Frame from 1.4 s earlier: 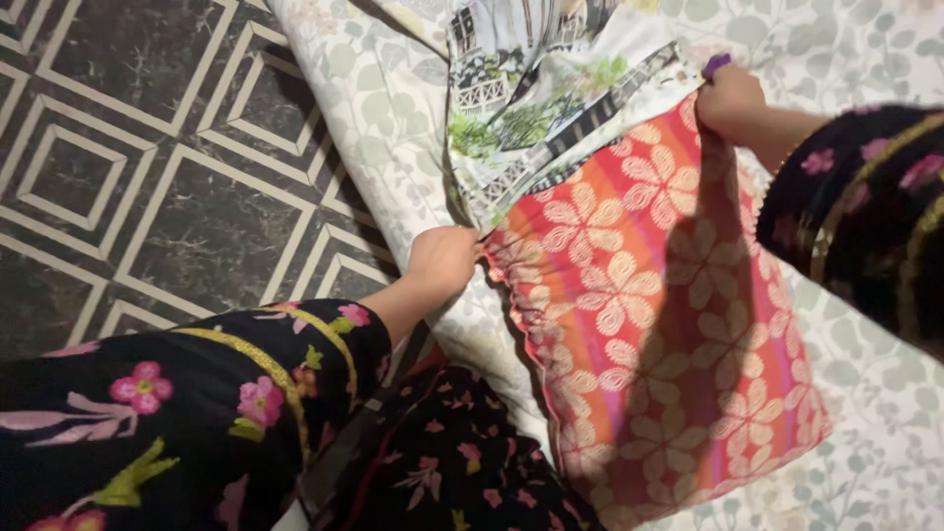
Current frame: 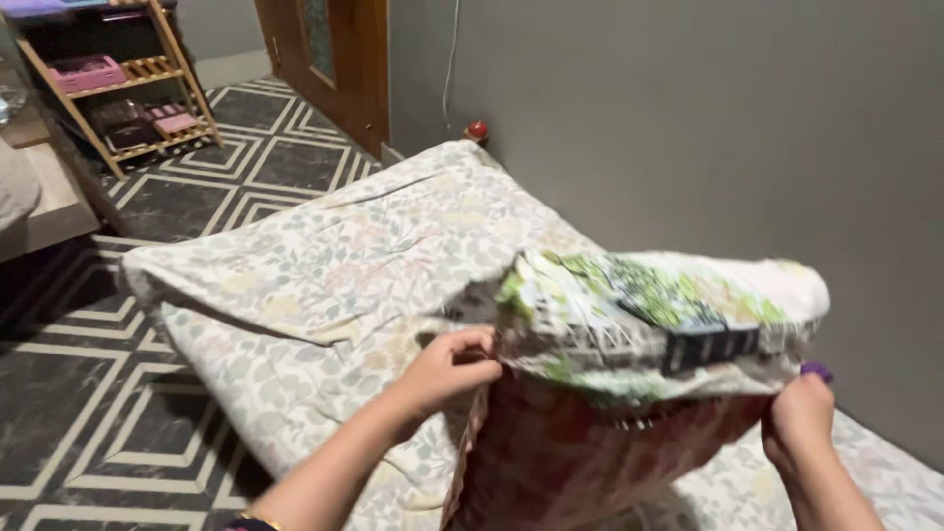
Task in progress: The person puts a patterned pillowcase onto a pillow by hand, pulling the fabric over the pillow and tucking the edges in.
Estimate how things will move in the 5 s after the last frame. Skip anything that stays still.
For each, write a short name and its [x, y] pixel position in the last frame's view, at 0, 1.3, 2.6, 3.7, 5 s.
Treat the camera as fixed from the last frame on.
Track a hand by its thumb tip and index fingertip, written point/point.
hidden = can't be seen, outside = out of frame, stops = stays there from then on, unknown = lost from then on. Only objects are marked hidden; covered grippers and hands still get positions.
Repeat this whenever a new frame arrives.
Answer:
red-orange floral pillow: [597, 440] [617, 454] [632, 478] [728, 455] [642, 486]
white pillowcase with green and black print: [649, 322] [659, 325] [641, 340] [691, 321] [626, 350]
left hand: [491, 357]/[498, 339] [579, 334]/[589, 344] [518, 401]/[519, 405] [533, 355]/[559, 343] [510, 428]/[521, 418]
right hand: [782, 358]/[773, 356] [790, 331]/[769, 335] [737, 360]/[733, 365] [674, 401]/[647, 416] [852, 372]/[798, 376]

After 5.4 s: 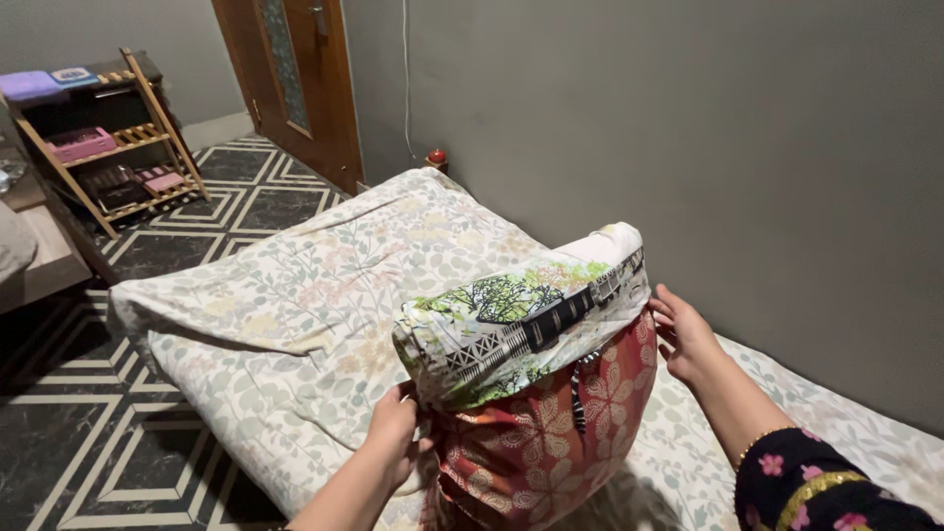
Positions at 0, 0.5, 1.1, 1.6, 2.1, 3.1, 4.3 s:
red-orange floral pillow: [538, 431] [504, 409] [477, 438] [383, 434] [325, 423] [317, 426] [270, 403]
white pillowcase with green and black print: [524, 322] [486, 291] [359, 326] [282, 328] [346, 309] [299, 329] [281, 280]
left hand: [416, 406]/[431, 382] [385, 360]/[385, 355] [470, 380]/[443, 310] [339, 380]/[339, 365] [308, 306]/[303, 296] [243, 318]/[240, 319] [230, 337]/[227, 331]
right hand: [664, 293]/[647, 307] [625, 277]/[609, 287] [466, 316]/[472, 328] [383, 396]/[416, 378] [323, 386]/[357, 392] [372, 392]/[390, 356] [251, 337]/[245, 324]

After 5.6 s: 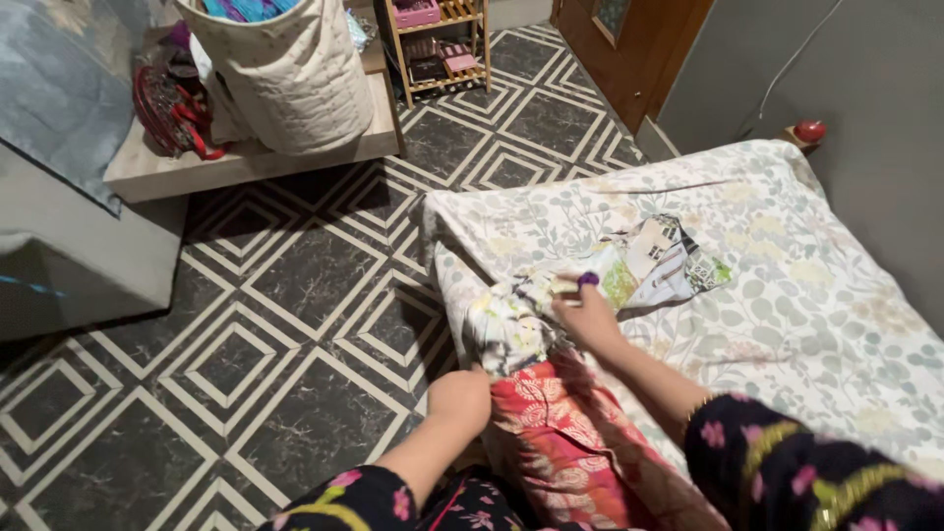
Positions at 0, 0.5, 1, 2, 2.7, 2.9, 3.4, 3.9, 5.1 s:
red-orange floral pillow: [568, 442] [579, 449] [584, 440] [549, 417] [565, 413] [570, 409] [566, 400] [570, 378] [563, 396]
white pillowcase with green and black print: [568, 295] [547, 310] [511, 306] [509, 284] [533, 296] [536, 292] [536, 275] [554, 273] [541, 265]
left hand: [477, 387]/[476, 378] [499, 400]/[497, 395] [503, 421]/[504, 421] [457, 362]/[457, 363] [500, 387]/[494, 387] [508, 381]/[506, 388] [526, 344]/[517, 342] [590, 215]/[577, 205] [554, 333]/[547, 318]
right hand: [555, 306]/[556, 284] [533, 267]/[531, 265] [517, 276]/[503, 260] [549, 323]/[549, 311] [605, 373]/[609, 370] [596, 373]/[608, 364] [591, 343]/[594, 341] [566, 397]/[599, 316] [575, 363]/[567, 358]

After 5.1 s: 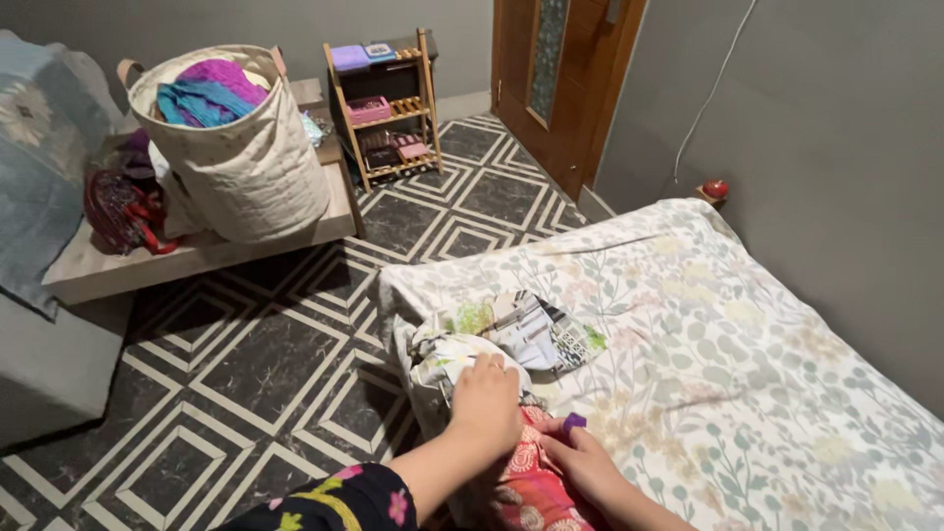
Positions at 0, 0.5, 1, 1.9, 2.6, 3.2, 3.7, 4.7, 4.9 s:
red-orange floral pillow: [534, 479] [555, 504] [528, 487] [622, 463] [632, 414] stops
white pillowcase with green and black print: [494, 342] [515, 371] [511, 367] [546, 332] [546, 332] [566, 341] [564, 329] [566, 327] [575, 336]
left hand: [514, 413]/[506, 396] [545, 464]/[550, 452] [501, 454]/[479, 435] [531, 472]/[529, 470] [490, 420]/[499, 420] [477, 376]/[487, 376] [492, 381]/[503, 384] [477, 380]/[486, 385] [475, 380]/[484, 385]
right hand: [543, 440]/[534, 435] [549, 449]/[546, 413] [539, 434]/[533, 413] [603, 452]/[607, 426] [604, 376]/[608, 382] [627, 416]/[640, 434] [586, 405]/[585, 411] [569, 385]/[566, 389] [558, 378]/[555, 383]

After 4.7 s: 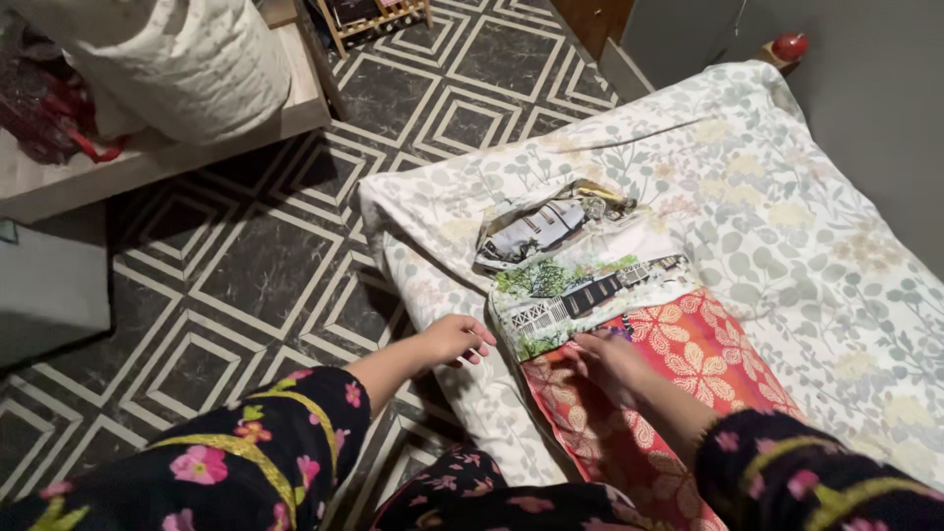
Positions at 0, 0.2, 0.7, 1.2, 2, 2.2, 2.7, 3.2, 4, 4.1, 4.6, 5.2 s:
red-orange floral pillow: [671, 383] [671, 383] [707, 406] [687, 398] [697, 425] [718, 442] [760, 527] outside [764, 379] [745, 379] [723, 366] [712, 341]
white pillowcase with green and black print: [578, 268] [589, 268] [588, 283] [585, 273] [570, 296] [584, 296] [605, 342] [647, 366] [571, 371] [587, 394] [541, 376] [481, 341]
left hand: [475, 343]/[486, 345] [472, 346]/[483, 349] [436, 354]/[449, 354] [440, 367]/[452, 368] [461, 387]/[467, 390] [506, 379]/[496, 387] [574, 359]/[565, 387] [661, 359]/[656, 387] [556, 346]/[554, 328] [541, 369]/[541, 352] [532, 420]/[534, 394] [363, 319]/[360, 313]
right hand: [584, 339]/[580, 343] [570, 319]/[567, 325] [617, 380]/[620, 393] [539, 371]/[550, 372] [582, 407]/[602, 418] [595, 405]/[611, 421] [682, 449]/[681, 454] outside/[766, 444] [745, 394]/[733, 370] [726, 408]/[716, 383] [592, 460]/[615, 442] [556, 354]/[548, 347]

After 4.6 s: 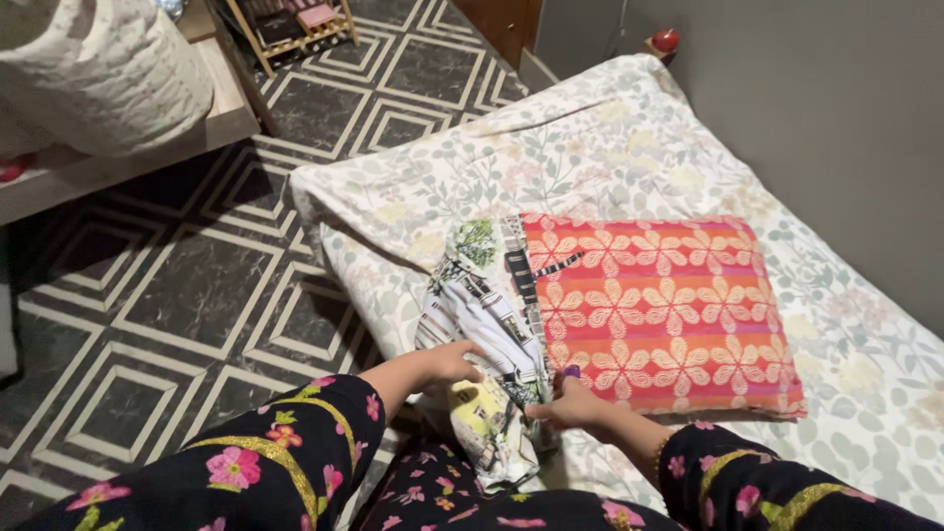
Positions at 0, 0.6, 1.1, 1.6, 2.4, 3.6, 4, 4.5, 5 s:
red-orange floral pillow: [637, 316] [628, 297] [628, 297] [628, 297] [628, 297] [649, 327] [651, 318] [643, 301] [646, 276]
white pillowcase with green and black print: [484, 339] [427, 312] [452, 316] [443, 304] [444, 315] [482, 329] [488, 349] [464, 311] [479, 304]
left hand: [477, 379]/[479, 359] [308, 295]/[305, 291] [380, 315]/[373, 295] [398, 309]/[400, 297] [426, 299]/[417, 271] [533, 324]/[561, 306] [527, 295]/[537, 292] [525, 239]/[528, 238] [543, 237]/[542, 235]
right hand: [534, 411]/[553, 395] [497, 316]/[489, 312] [559, 256]/[559, 265] [609, 276]/[606, 284] [542, 270]/[548, 277] [567, 425]/[582, 429] [558, 433]/[568, 435] [559, 403]/[560, 411] [546, 276]/[565, 268]

